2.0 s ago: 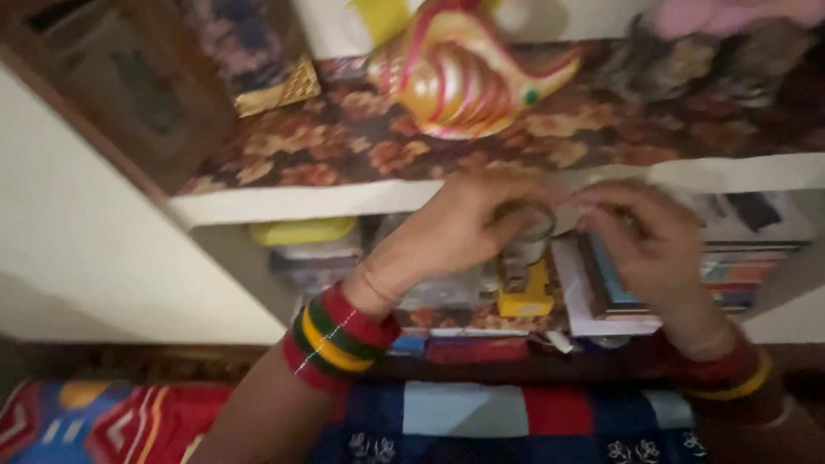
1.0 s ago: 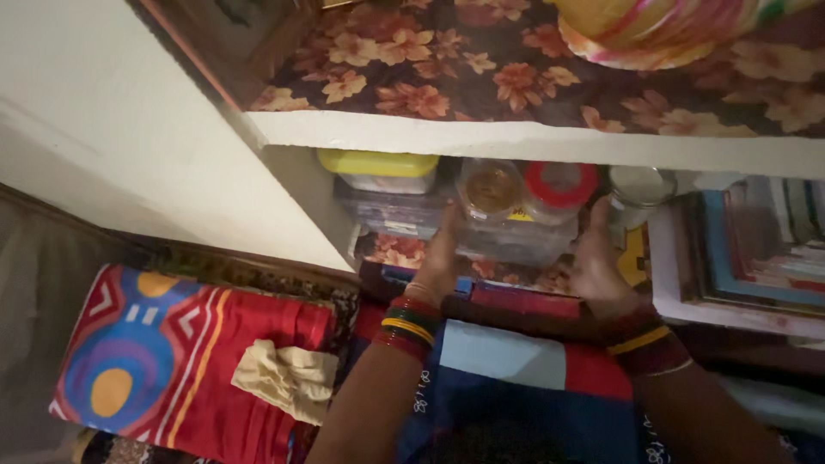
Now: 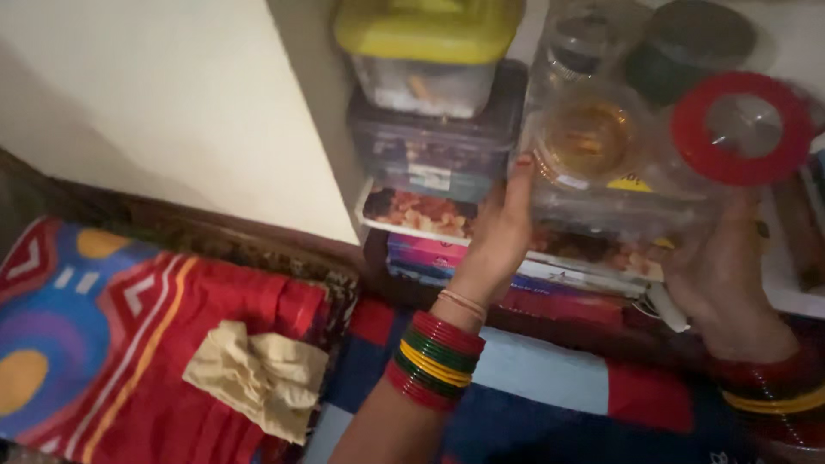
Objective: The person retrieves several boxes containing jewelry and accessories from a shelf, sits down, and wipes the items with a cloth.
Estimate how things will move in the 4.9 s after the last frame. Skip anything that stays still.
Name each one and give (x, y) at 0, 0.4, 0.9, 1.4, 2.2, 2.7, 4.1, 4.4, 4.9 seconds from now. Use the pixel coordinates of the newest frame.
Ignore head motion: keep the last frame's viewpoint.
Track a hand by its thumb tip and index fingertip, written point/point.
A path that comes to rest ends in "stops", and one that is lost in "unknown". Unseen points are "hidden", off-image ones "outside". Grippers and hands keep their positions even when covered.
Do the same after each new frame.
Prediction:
clear plastic box stacked with four round containers: (632, 148) (607, 316) outside outside (389, 429) outside stops
small clear round jar: (728, 148) outside stops
red-rimmed round lid: (742, 128) outside stops
square clear jewelry box: hidden hidden hidden hidden hidden (546, 177) (570, 165) (574, 174) (568, 295)
rectangular clear box of earrings: hidden hidden hidden hidden hidden (561, 201) (570, 200) (572, 209) (580, 322)
white remote with red buttons: hidden hidden hidden hidden hidden (643, 166) (656, 160) (662, 164) (676, 282)
left hand: (519, 164)/(522, 161) (480, 281)/(488, 252) outside outside outside (391, 451)/(373, 419) (492, 176)/(478, 168) (495, 185)/(477, 182) (495, 325)/(473, 291)
right hand: (740, 170)/(680, 164) (732, 279)/(659, 243) outside outside (451, 413)/(436, 405) (505, 352)/(499, 325) (593, 232)/(636, 196) (608, 234)/(647, 204) (672, 323)/(655, 295)

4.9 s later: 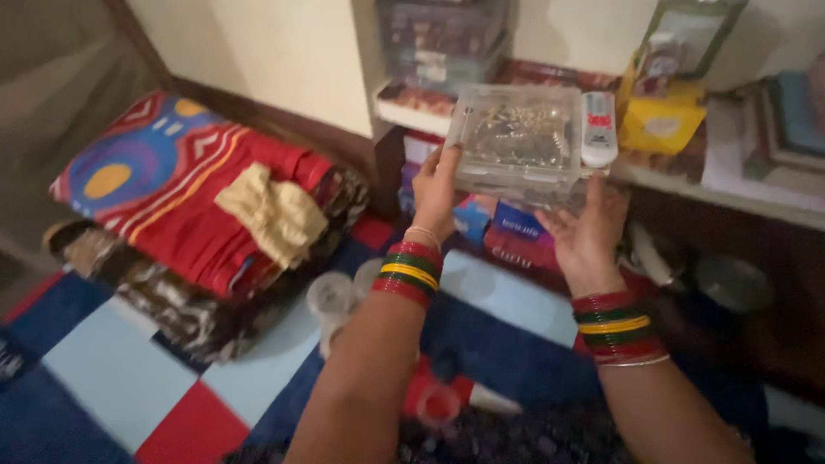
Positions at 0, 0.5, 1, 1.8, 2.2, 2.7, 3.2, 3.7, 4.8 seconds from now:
square clear jewelry box: (516, 134) (501, 277) (412, 357) (227, 373) (244, 350) (263, 400) (258, 408) (256, 400) (233, 391)
rectangular clear box of earrings: (526, 174) (514, 294) (432, 366) (246, 376) (261, 354) (277, 402) (275, 410) (273, 401) (257, 409)
white remote with red buttons: (598, 129) (576, 275) (487, 336) (276, 339) (289, 314) (305, 352) (296, 359) (295, 353) (288, 353)
left hand: (455, 145)/(450, 143) (447, 294)/(438, 277) (349, 404)/(349, 375) (188, 446)/(199, 423) (262, 407)/(263, 398) outside (219, 441)/(204, 425) (238, 441)/(217, 429) (193, 435)/(190, 421)
right hand: (597, 178)/(597, 175) (574, 319)/(570, 301) (505, 377)/(490, 354) (301, 376)/(296, 363) (309, 345)/(305, 335) (331, 383)/(324, 373) (339, 385)/(338, 378) (332, 403)/(325, 389) (298, 383)/(293, 377)

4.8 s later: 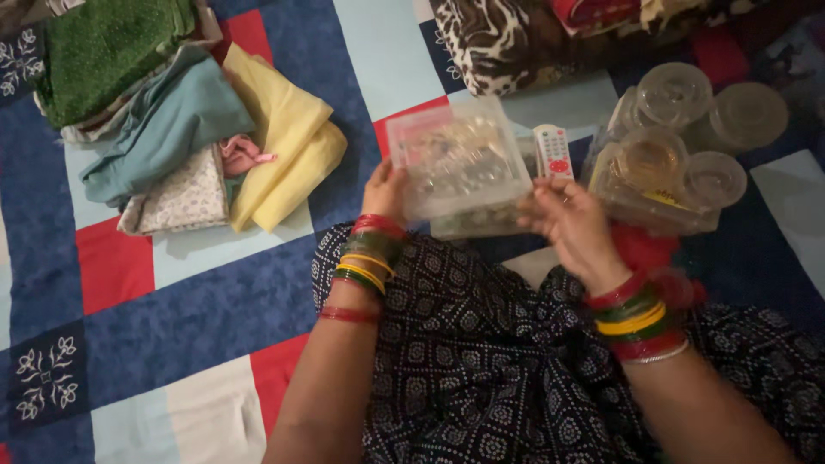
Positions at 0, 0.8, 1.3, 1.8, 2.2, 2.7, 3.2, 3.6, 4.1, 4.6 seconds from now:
square clear jewelry box: (458, 156) (393, 118) (385, 114) stops
white remote with red buttons: (556, 157) (559, 164) (562, 203) (579, 250) (569, 251) (590, 248) stops
cream remote with dark buttons: hidden (538, 162) (537, 200) (522, 241) (542, 234) (577, 81) (560, 84) (553, 161) (562, 218) (553, 207)
pale yellow wiping cloth: (670, 10) (670, 10) (670, 10) (670, 10) (670, 10) outside outside (636, 179) (585, 230) (558, 303)
left hand: (404, 169)/(401, 155) (399, 158)/(381, 147) (433, 160)/(426, 143) (515, 234)/(533, 239) (531, 219)/(553, 234) (559, 63)/(579, 60) (530, 60)/(571, 63) (532, 143)/(563, 153) (554, 217)/(575, 218) (522, 205)/(557, 215)
right hand: (545, 194)/(539, 185) (541, 202)/(556, 149) (549, 243)/(570, 189) (568, 276)/(587, 240) (566, 260)/(581, 231) (623, 7)/outside outside (614, 126)/(607, 108) (590, 196)/(587, 165) (556, 289)/(546, 251)

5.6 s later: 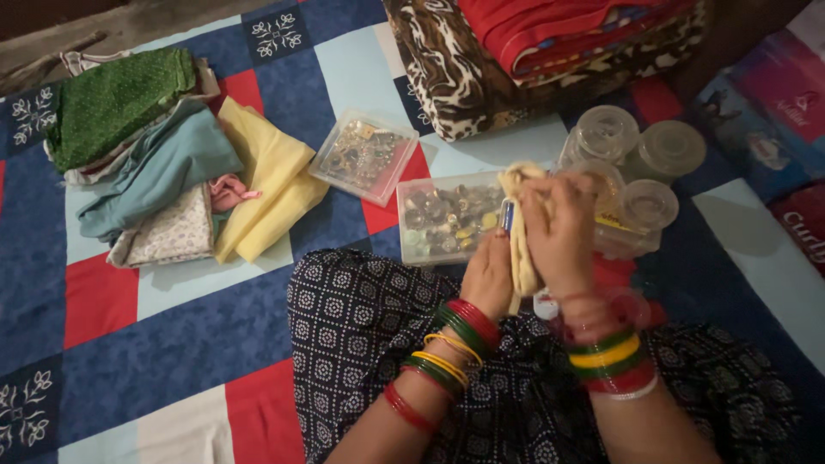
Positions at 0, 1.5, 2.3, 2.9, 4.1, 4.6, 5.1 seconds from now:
cream remote with dark buttons: (509, 226) (495, 228) (497, 215) (494, 236) (507, 257) (531, 241) (551, 265)
pale yellow wiping cloth: (522, 229) (506, 277) (499, 253) (501, 316) (555, 250) (534, 287) (576, 295)
left hand: (499, 239)/(512, 240) (480, 224)/(517, 234) (479, 211)/(511, 218) (491, 234)/(503, 231) (501, 244)/(513, 247) (500, 240)/(537, 250) (550, 242)/(561, 234)
right hand: (526, 199)/(530, 193) (514, 258)/(512, 243) (511, 233)/(505, 218) (505, 305)/(495, 286) (568, 223)/(563, 208) (542, 261)/(537, 244) (596, 265)/(596, 253)

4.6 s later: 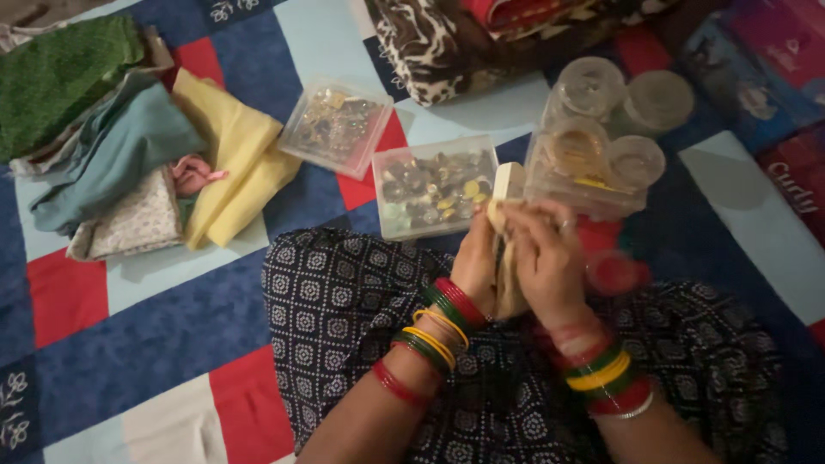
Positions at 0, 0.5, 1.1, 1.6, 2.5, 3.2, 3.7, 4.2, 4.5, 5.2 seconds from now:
small clear round jar: (610, 273) (610, 273) (610, 273) (610, 273) (541, 260) (518, 248) (556, 233) (528, 225) (473, 220) (470, 230)
cream remote with dark buttons: (508, 206) (531, 230) (700, 218) (684, 209) stops
pale yellow wiping cloth: (508, 255) (557, 259) (579, 249) (579, 249) (579, 249) (579, 249) (579, 249) (579, 249) (551, 259) (562, 259)
left hand: (475, 208)/(516, 215) (528, 206)/(540, 197) (659, 219)/(653, 200) (600, 246)/(608, 222) (524, 221)/(533, 217) (495, 220)/(505, 226) (453, 176)/(462, 180) (481, 190)/(499, 185) (438, 195)/(478, 185) (442, 204)/(473, 190)
right hand: (518, 227)/(512, 209) (577, 227)/(577, 214) (717, 212)/(717, 200) (663, 207)/(678, 198) (544, 267)/(547, 221) (507, 278)/(523, 220) (598, 228)/(542, 206) (566, 215)/(523, 209) (556, 210)/(559, 198) (577, 220)/(555, 201)

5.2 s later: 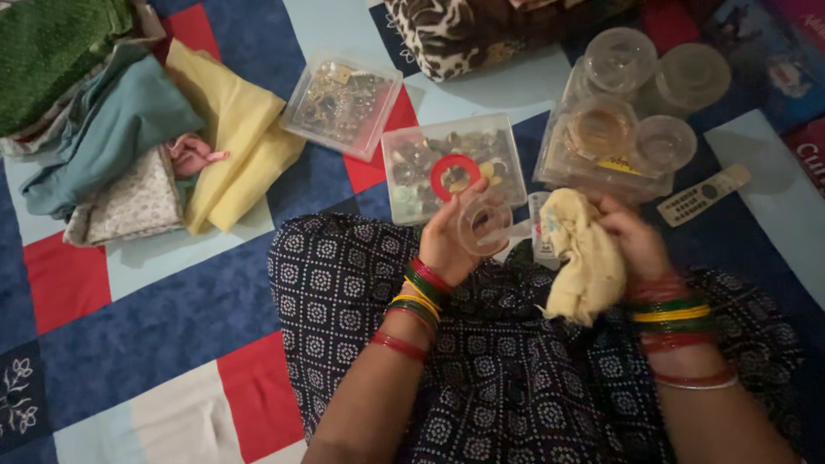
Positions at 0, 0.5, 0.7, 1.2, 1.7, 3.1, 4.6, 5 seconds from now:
small clear round jar: (482, 224) (493, 250) (498, 247) (493, 249) (502, 226) (508, 251) (507, 226) (499, 213)
pale yellow wiping cloth: (581, 255) (568, 265) (544, 260) (546, 244) (544, 254) (543, 257) (523, 262) (512, 291)
left hand: (452, 196)/(483, 179) (477, 210)/(527, 220) (483, 211)/(524, 217) (481, 209)/(527, 200) (471, 185)/(523, 188) (531, 249)/(517, 208) (479, 188)/(503, 190) (475, 200)/(502, 186)
right hand: (597, 212)/(573, 192) (567, 208)/(543, 210) (548, 236)/(542, 214) (578, 209)/(570, 184) (562, 215)/(557, 188) (541, 233)/(532, 214) (530, 221)/(523, 211) (511, 244)/(503, 241)

